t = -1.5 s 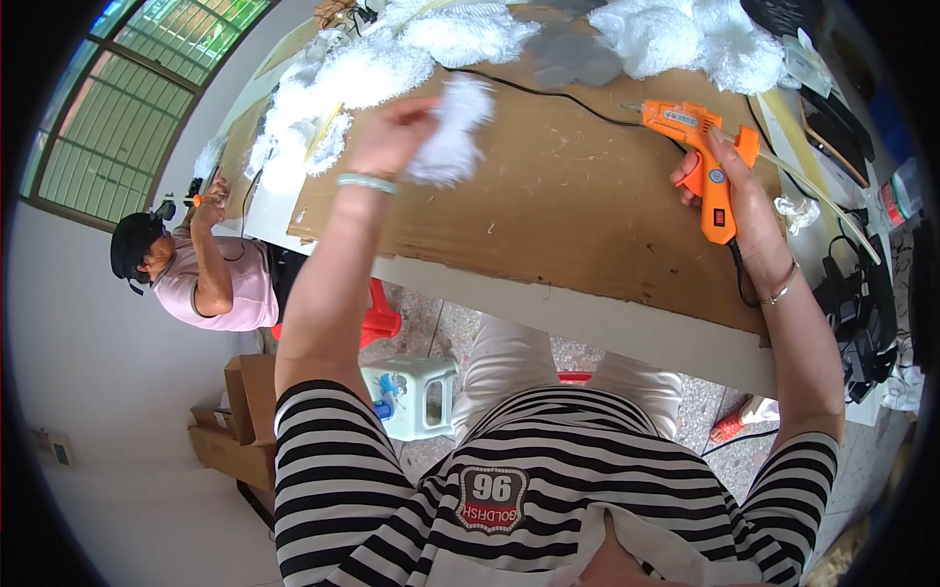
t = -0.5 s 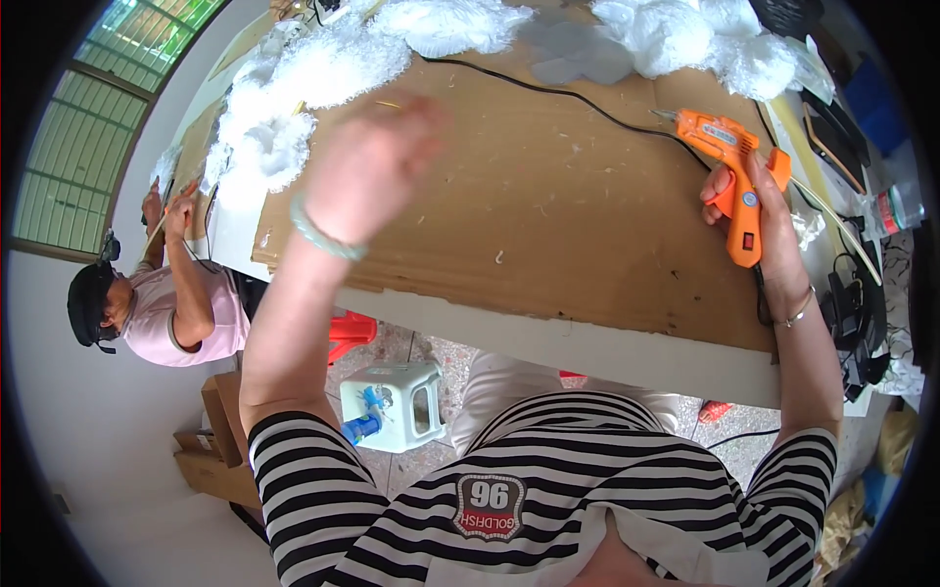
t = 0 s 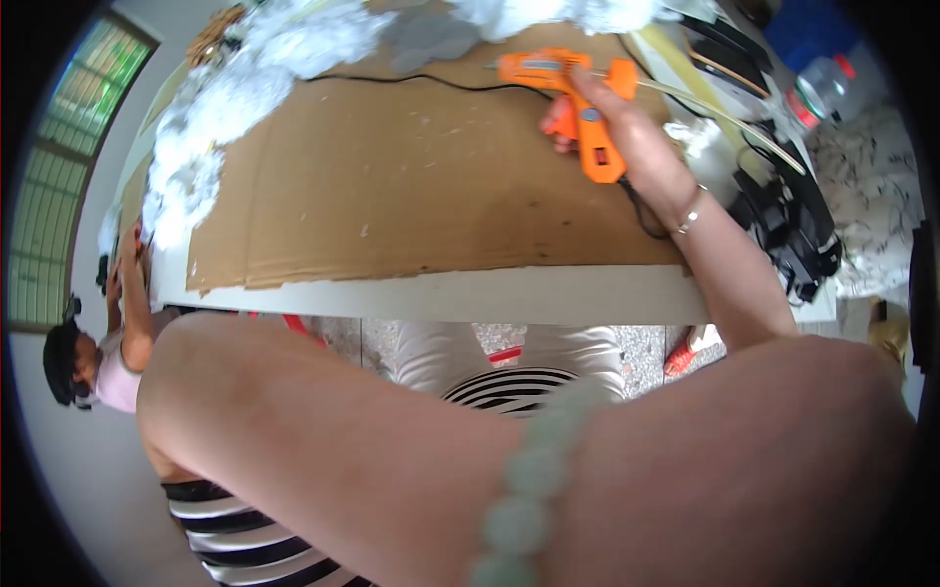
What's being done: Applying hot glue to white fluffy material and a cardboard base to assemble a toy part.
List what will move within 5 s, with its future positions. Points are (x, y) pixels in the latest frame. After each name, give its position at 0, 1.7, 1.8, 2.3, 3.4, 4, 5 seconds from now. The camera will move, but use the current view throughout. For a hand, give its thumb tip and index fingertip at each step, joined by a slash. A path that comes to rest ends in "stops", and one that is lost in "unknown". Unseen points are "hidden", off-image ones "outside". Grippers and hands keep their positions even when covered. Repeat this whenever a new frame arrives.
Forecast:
orange hot glue gun: (576, 88) (756, 47) (760, 46) (636, 50) (592, 85) (580, 83) (614, 70)
crumpled white tissue: (693, 141) hidden (621, 72) (449, 161) hidden hidden (366, 205)
left hand: (685, 399)/(711, 372) (668, 81)/(659, 85) (585, 45)/(583, 48) (414, 155)/(432, 136) outside (645, 494)/(659, 450) (319, 169)/(302, 99)
right hand: (570, 80)/(544, 96) (797, 20)/(739, 18) (795, 18)/(739, 17) (653, 34)/(607, 63) (597, 67)/(566, 99) (593, 64)/(572, 108) (628, 51)/(591, 97)

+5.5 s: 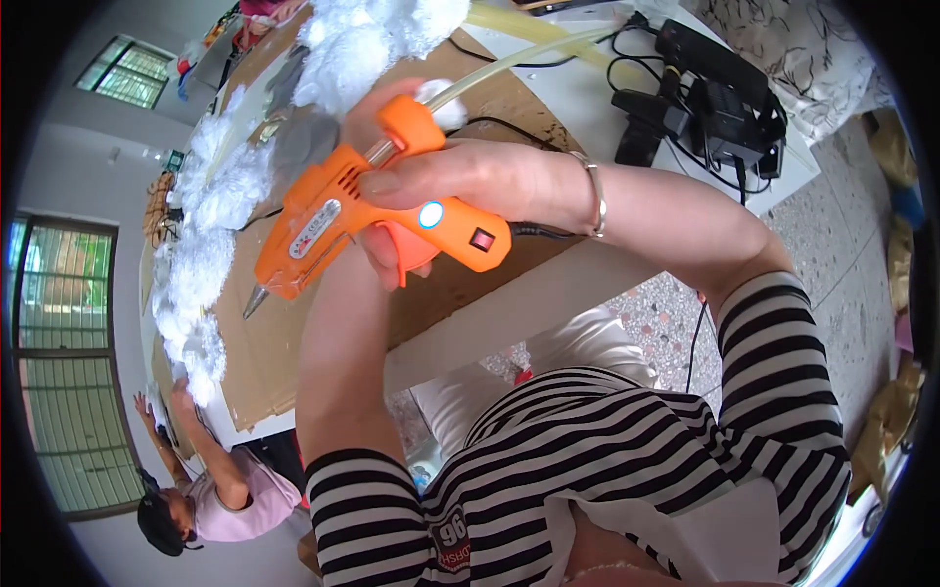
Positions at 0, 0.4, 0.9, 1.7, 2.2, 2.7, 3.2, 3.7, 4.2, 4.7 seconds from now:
orange hot glue gun: (367, 198) (400, 80) (420, 113) (421, 124) (417, 116) (435, 123) (422, 121) stops
crumpled white tissue: (442, 106) (525, 89) (590, 83) stops
white fluffy fabric piece: hidden hidden (245, 175) (230, 181) (262, 235) (251, 248) (359, 258) (384, 255) (366, 270) (374, 264)
left hand: (389, 116)/(365, 91) (463, 50)/(458, 37) (215, 169)/(213, 177) (187, 164)/(191, 163) (215, 233)/(227, 225) (227, 202)/(227, 191) (357, 256)/(351, 246) (380, 250)/(381, 231) (356, 321)/(351, 309) (364, 273)/(370, 259)
right hand: (361, 186)/(373, 251) (424, 11)/(404, 136) (411, 88)/(417, 143) (418, 103)/(424, 163) (401, 98)/(402, 132) (418, 111)/(400, 120) (403, 107)/(410, 148) unknown

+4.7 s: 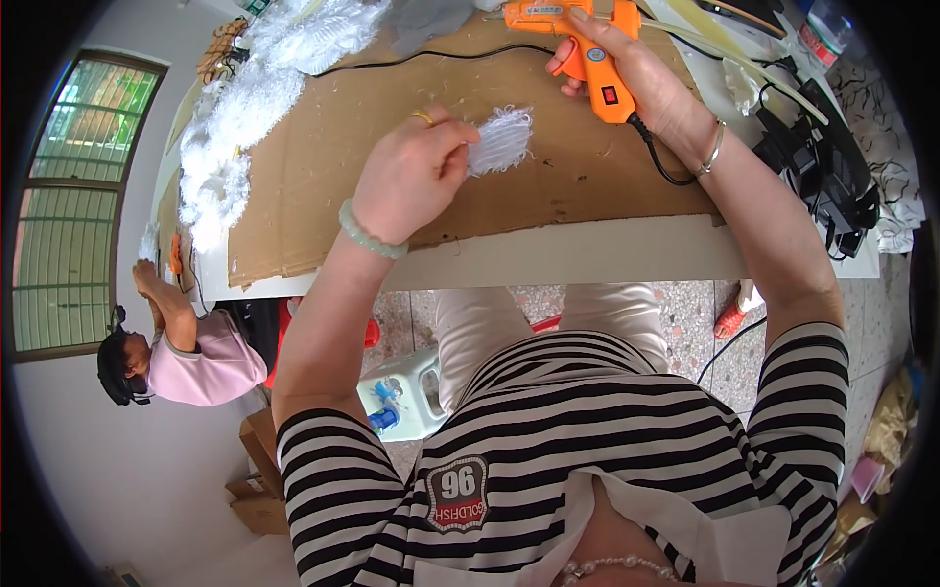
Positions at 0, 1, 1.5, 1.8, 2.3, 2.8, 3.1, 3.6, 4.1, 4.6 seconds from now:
left hand: (457, 151)/(471, 140) (382, 40)/(385, 34) (380, 28)/(393, 31) (331, 50)/(336, 47) (325, 80)/(328, 77) (351, 59)/(346, 51) (347, 55)/(352, 43) (342, 74)/(348, 67) (334, 61)/(344, 74) (362, 46)/(368, 43)
right hand: (575, 12)/(556, 44) (575, 11)/(556, 47) (571, 12)/(550, 43) (577, 16)/(558, 43) (591, 16)/(576, 59) (584, 13)/(573, 60) (581, 14)/(568, 55) (578, 15)/(565, 56) (577, 16)/(564, 53) (577, 17)/(562, 44)

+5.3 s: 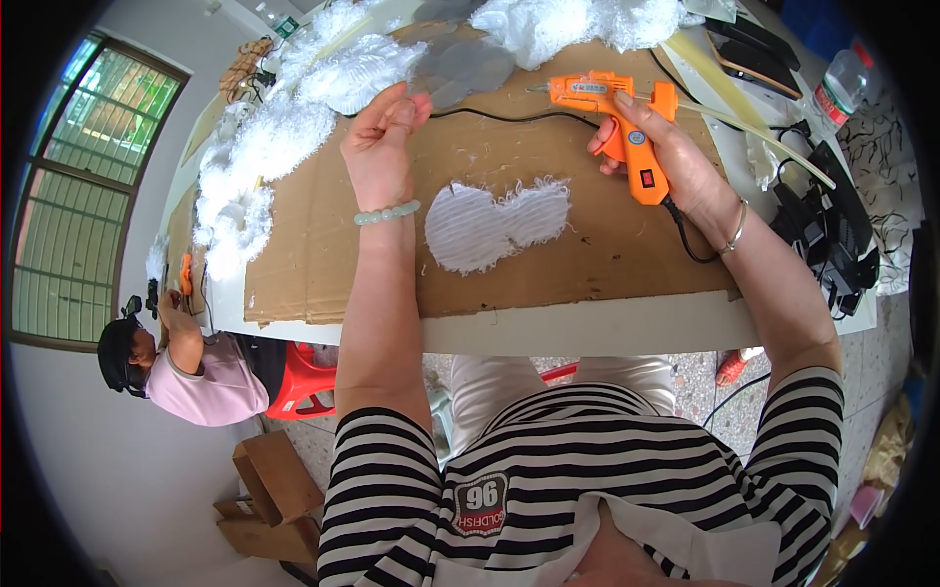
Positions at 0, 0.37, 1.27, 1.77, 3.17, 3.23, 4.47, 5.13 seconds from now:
translucent plastic sheet: hidden hidden hidden (454, 76) (466, 79) (471, 76) (445, 225) (467, 228)
left hand: (406, 104)/(403, 85) (386, 98)/(392, 95) (383, 110)/(391, 87) (399, 106)/(396, 90) (451, 63)/(439, 51) (468, 62)/(450, 49) (393, 220)/(396, 208) (415, 259)/(427, 246)

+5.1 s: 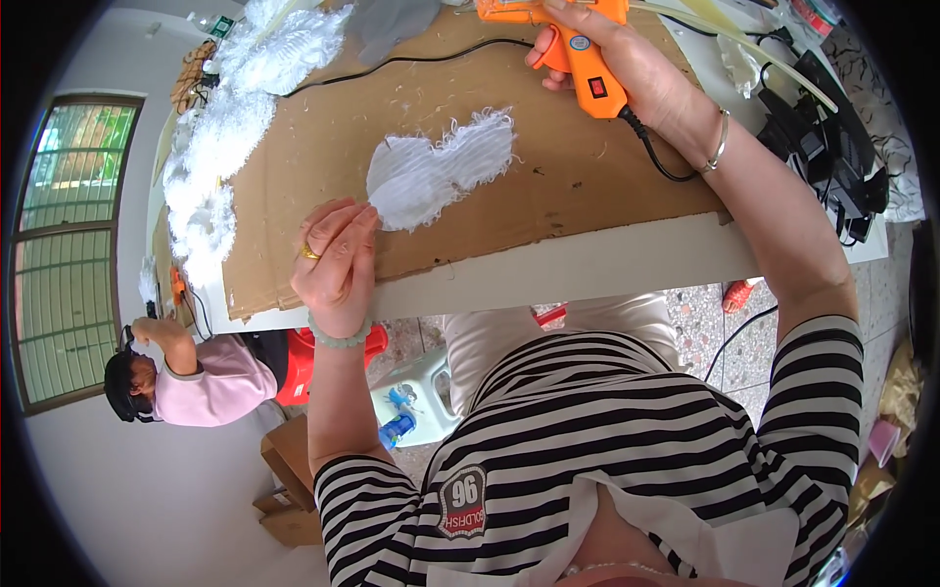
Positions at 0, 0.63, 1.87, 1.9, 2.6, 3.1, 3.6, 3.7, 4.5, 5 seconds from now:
orange hot glue gun: (568, 21) (571, 22) (578, 22) (579, 23) (583, 35) (580, 35) (574, 22) (572, 19) (564, 21) (468, 45)
translucent plastic sheet: (408, 182) (411, 181) (412, 180) (413, 181) (410, 171) stops
left hand: (364, 225)/(369, 210) (369, 220)/(382, 195) (371, 205)/(381, 188) (370, 205)/(381, 188) (433, 215)/(435, 206) (422, 200)/(426, 185) (433, 203)/(433, 190) (409, 193)/(406, 178) (416, 207)/(407, 183) (428, 202)/(428, 183)
right hand: outside/(528, 40) outside/(527, 36) outside/(535, 21) outside/(535, 21) outside/(531, 20) outside/(535, 35) unknown

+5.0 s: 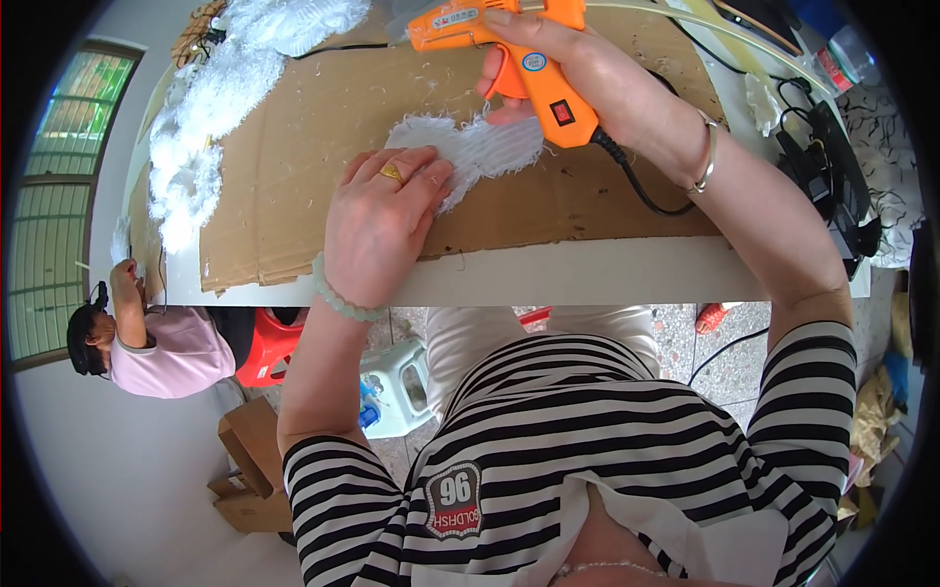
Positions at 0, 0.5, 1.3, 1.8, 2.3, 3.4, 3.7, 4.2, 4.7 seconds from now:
orange hot glue gun: (514, 35) (513, 35) (442, 58) (434, 58) (513, 8) (542, 48) (532, 60) (534, 42) (520, 63)
left hand: (438, 187)/(443, 167) (429, 195)/(437, 175) (431, 202)/(439, 183) (432, 201)/(439, 179) (455, 220)/(450, 180) (446, 225)/(438, 189) (448, 225)/(449, 191) (447, 225)/(449, 191) (458, 226)/(454, 180)
right hand: (493, 19)/(469, 42) (488, 15)/(463, 40) (419, 50)/(417, 83) (411, 53)/(410, 85) outside (531, 29)/(510, 73) (512, 43)/(501, 85) (527, 25)/(506, 66) (502, 55)/(503, 103)

